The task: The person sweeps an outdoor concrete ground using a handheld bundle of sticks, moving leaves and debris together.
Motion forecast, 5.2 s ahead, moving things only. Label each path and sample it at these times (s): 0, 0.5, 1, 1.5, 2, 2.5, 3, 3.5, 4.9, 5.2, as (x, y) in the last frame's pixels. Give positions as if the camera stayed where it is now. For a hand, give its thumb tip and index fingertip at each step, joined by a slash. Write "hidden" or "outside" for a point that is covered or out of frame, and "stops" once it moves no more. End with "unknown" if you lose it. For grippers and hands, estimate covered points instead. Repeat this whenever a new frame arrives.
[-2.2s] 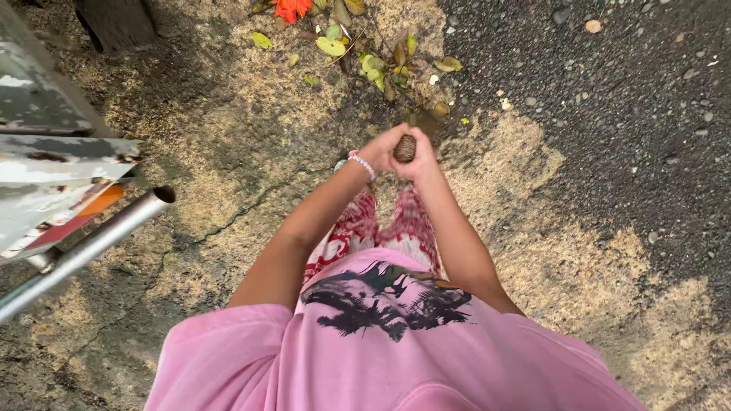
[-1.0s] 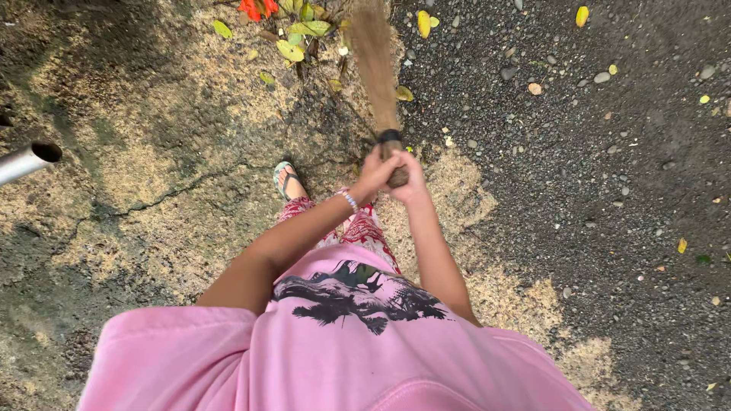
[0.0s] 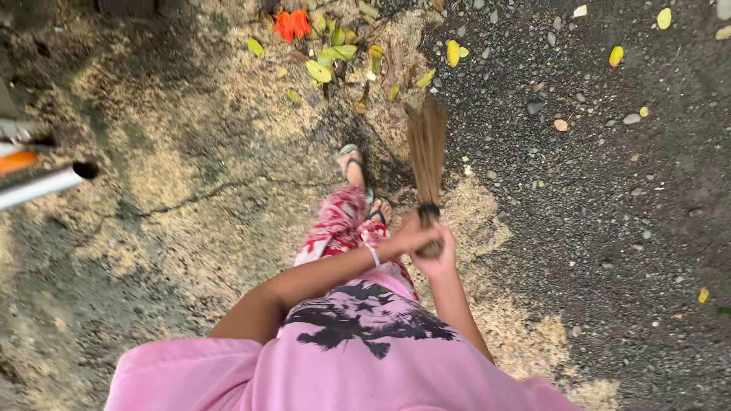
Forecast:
stick bundle broom: (427, 171) (414, 107) (435, 111) (466, 40) (497, 39) (529, 15) outside (503, 37) (402, 48) (367, 129)
pile of green and yellow leaves: (338, 55) (338, 55) (338, 55) (338, 55) (338, 55) (338, 55) (338, 55) (338, 55) outside (347, 18)
left hand: (439, 231)/(432, 219) (426, 159)/(407, 145) (418, 114)/(418, 123) (475, 121)/(450, 103) (500, 60)/(491, 66) (510, 42)/(500, 46) (528, 24)/(506, 18) (545, 94)/(519, 93) (470, 93)/(433, 87) (422, 126)/(410, 125)
right hand: (438, 224)/(426, 222) (431, 153)/(412, 151) (418, 115)/(411, 115) (476, 116)/(468, 110) (499, 56)/(490, 64) (521, 34)/(510, 41) (536, 14)/(521, 20) (539, 95)/(523, 102) (445, 100)/(439, 102) (408, 133)/(407, 138)

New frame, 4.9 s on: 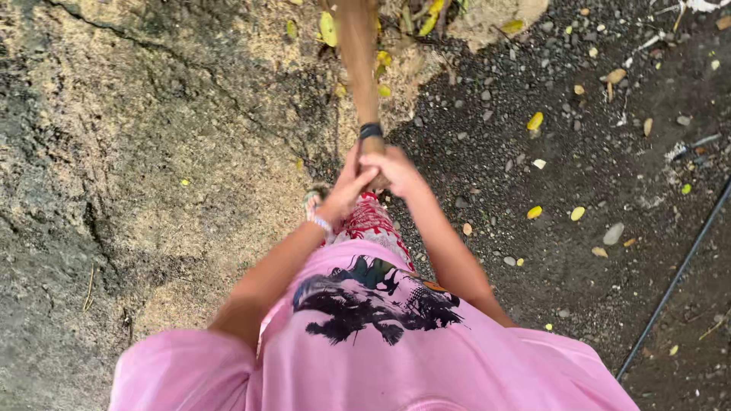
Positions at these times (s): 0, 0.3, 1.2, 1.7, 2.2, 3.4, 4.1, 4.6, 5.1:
stick bundle broom: (364, 91) (299, 124) (318, 68) (218, 89) (246, 44) outside (387, 57) (347, 116) (376, 61)
pile of green and yellow leaves: (383, 25) (346, 24) outside outside outside outside outside (383, 14) outside
left hand: (380, 171)/(367, 141) (338, 162)/(335, 151) (309, 137)/(317, 126) (263, 120)/(259, 115) (236, 124)/(237, 111) (262, 82)/(272, 78) (384, 151)/(387, 144) (393, 159)/(390, 144) (400, 192)/(400, 185)
right hand: (365, 159)/(363, 154) (329, 156)/(327, 158) (312, 134)/(313, 133) (251, 122)/(258, 127) (243, 118)/(244, 122) (259, 72)/(266, 70) (383, 139)/(383, 142) (382, 120)/(381, 122) (377, 127)/(374, 126)

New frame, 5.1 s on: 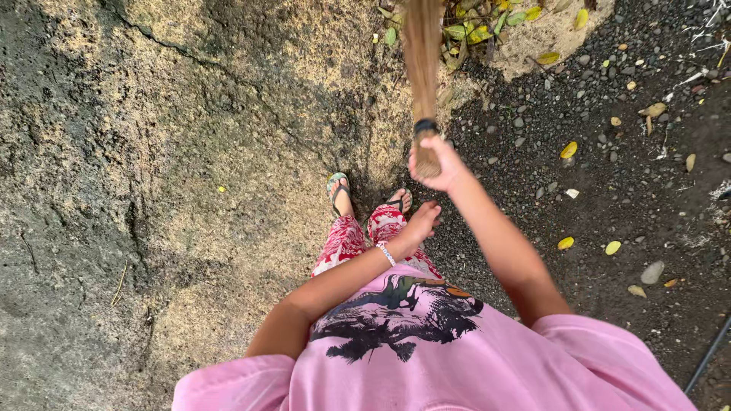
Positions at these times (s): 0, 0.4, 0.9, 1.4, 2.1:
stick bundle broom: (424, 82) (424, 76) (465, 130) (461, 146) (434, 88)
left hand: (438, 208)/(437, 202) (407, 200)/(411, 192) (425, 208)/(431, 207) (424, 193)/(431, 193) (433, 144)/(447, 143)
right hand: (421, 143)/(417, 143) (432, 119)/(430, 124) (486, 152)/(486, 160) (472, 182)/(467, 187) (456, 129)/(456, 135)

